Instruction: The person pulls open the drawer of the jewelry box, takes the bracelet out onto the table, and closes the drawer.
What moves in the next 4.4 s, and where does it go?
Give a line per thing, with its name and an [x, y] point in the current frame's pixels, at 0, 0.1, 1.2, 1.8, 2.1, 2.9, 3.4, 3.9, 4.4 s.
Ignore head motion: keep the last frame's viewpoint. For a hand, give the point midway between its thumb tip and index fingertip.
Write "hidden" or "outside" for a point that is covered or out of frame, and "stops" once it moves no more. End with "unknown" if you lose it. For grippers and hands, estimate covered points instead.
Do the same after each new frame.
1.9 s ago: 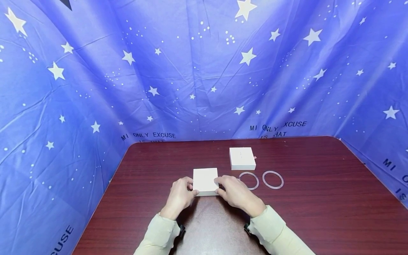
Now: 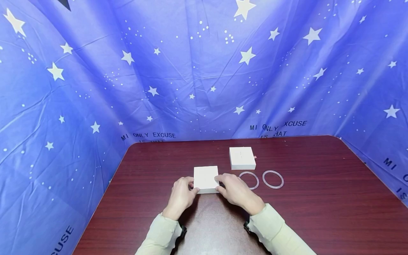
white square jewelry box: [206, 179] [206, 179] [207, 178] [207, 176] [207, 176] [207, 174] [207, 173] stops
left hand: [202, 187] [202, 187] [203, 186] [203, 184] [203, 184] [203, 182] stops

